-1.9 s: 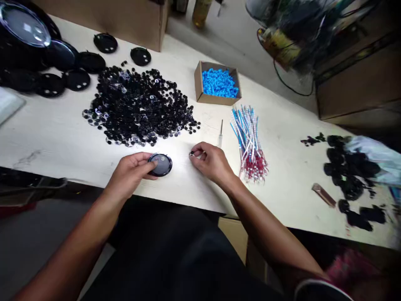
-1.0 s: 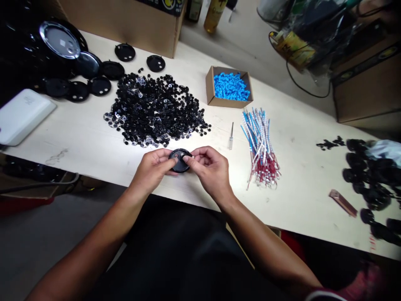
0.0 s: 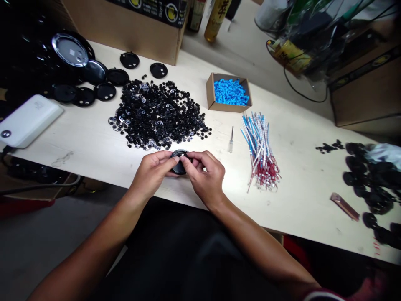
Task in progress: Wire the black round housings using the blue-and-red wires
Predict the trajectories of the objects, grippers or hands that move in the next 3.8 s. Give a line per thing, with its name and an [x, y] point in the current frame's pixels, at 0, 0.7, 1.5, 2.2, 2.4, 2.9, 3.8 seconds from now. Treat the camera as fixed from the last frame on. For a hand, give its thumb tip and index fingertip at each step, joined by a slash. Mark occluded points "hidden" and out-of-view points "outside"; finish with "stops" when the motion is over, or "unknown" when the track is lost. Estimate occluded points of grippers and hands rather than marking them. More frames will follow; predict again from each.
black round housing: [180, 162] [178, 163] [178, 165] [180, 168] [179, 168] [181, 170] [180, 171]
left hand: [183, 157]/[184, 158] [182, 158]/[182, 158] [179, 159]/[181, 160] [182, 163]/[181, 164] [182, 163]/[181, 164] [185, 166]/[182, 167] [182, 166]/[180, 168]
right hand: [185, 158]/[185, 156] [184, 162]/[181, 157] [178, 161]/[182, 161] [182, 161]/[184, 164] [182, 161]/[184, 164] [181, 161]/[182, 165] [182, 165]/[182, 167]

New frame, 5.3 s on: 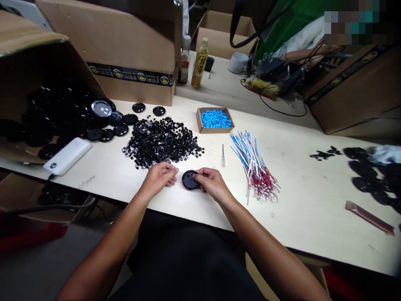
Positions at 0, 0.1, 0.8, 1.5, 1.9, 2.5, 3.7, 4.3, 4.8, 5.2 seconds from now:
blue-and-red wire: hidden hidden hidden hidden [251, 174] [251, 171] [250, 172] [228, 182] [216, 185] [212, 184]
left hand: [180, 169]/[176, 172] [178, 166]/[174, 170] [157, 168]/[154, 168] [181, 181]/[176, 184] [184, 185]/[177, 189] [183, 186]/[177, 190] [215, 192]/[209, 193] [225, 197]/[221, 196] [218, 189]/[215, 187] [210, 189]/[213, 189]
right hand: [193, 175]/[194, 177] [194, 175]/[196, 177] [198, 175]/[197, 173] [241, 172]/[236, 171] [260, 163]/[257, 164] [252, 164]/[253, 168] [252, 166]/[254, 171] [229, 174]/[229, 177] [220, 186]/[219, 187] [216, 187]/[213, 188]

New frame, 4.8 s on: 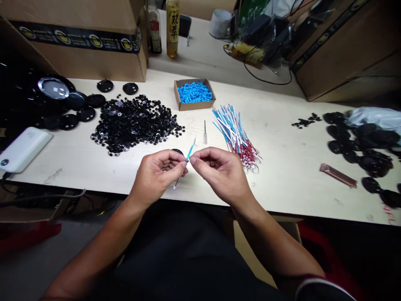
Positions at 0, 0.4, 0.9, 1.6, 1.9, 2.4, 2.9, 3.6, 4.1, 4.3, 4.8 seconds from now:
blue-and-red wire: [187, 161] [183, 159] [179, 161] [174, 163] [173, 163] [172, 164] [172, 163] [156, 157] [154, 166] [158, 171] [166, 185]
left hand: [189, 164]/[187, 163] [181, 165]/[184, 165] [178, 168]/[182, 169] [173, 169]/[176, 170] [172, 169]/[174, 169] [171, 169]/[174, 171] [170, 170]/[172, 170] [159, 166]/[160, 167] [157, 173]/[157, 171] [159, 179]/[161, 176] [165, 190]/[169, 190]
right hand: [190, 160]/[190, 162] [186, 162]/[184, 164] [185, 165]/[182, 168] [181, 165]/[177, 169] [180, 165]/[175, 169] [178, 166]/[174, 170] [177, 165]/[174, 170] [159, 156]/[161, 166] [162, 167]/[159, 174] [169, 173]/[163, 177] [173, 190]/[170, 192]

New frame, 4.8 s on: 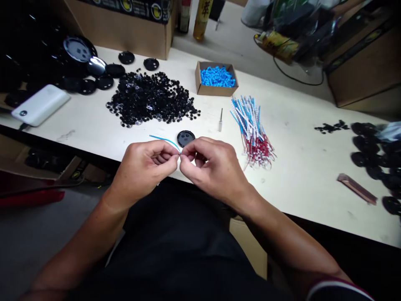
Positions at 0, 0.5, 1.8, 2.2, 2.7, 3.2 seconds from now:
blue-and-red wire: [179, 153] [185, 163] [185, 170] [184, 169] [183, 172] [183, 172]
left hand: [177, 158]/[181, 159] [182, 167]/[186, 169] [179, 175]/[186, 178] [178, 174]/[184, 178] [181, 176]/[185, 179] [178, 179]/[182, 181]
right hand: [185, 159]/[182, 161] [192, 166]/[189, 168] [193, 174]/[185, 176] [192, 173]/[186, 174] [190, 174]/[185, 177] [193, 173]/[192, 177]

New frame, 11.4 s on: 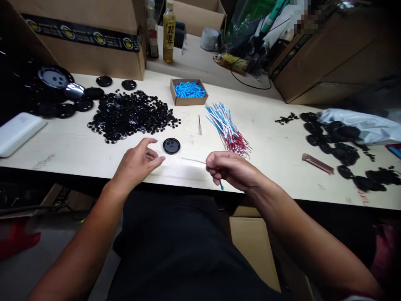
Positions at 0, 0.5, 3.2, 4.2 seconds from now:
black round housing: [171, 145] [171, 145] [196, 142] [179, 140]
blue-and-red wire: [209, 166] [216, 164] [217, 169] [193, 160]
left hand: [166, 158]/[159, 142] [171, 156]/[173, 128] [195, 160]/[199, 145] [183, 151]/[183, 143]
right hand: [208, 168]/[210, 169] [213, 163]/[216, 164] [203, 155]/[206, 158] [189, 144]/[185, 149]

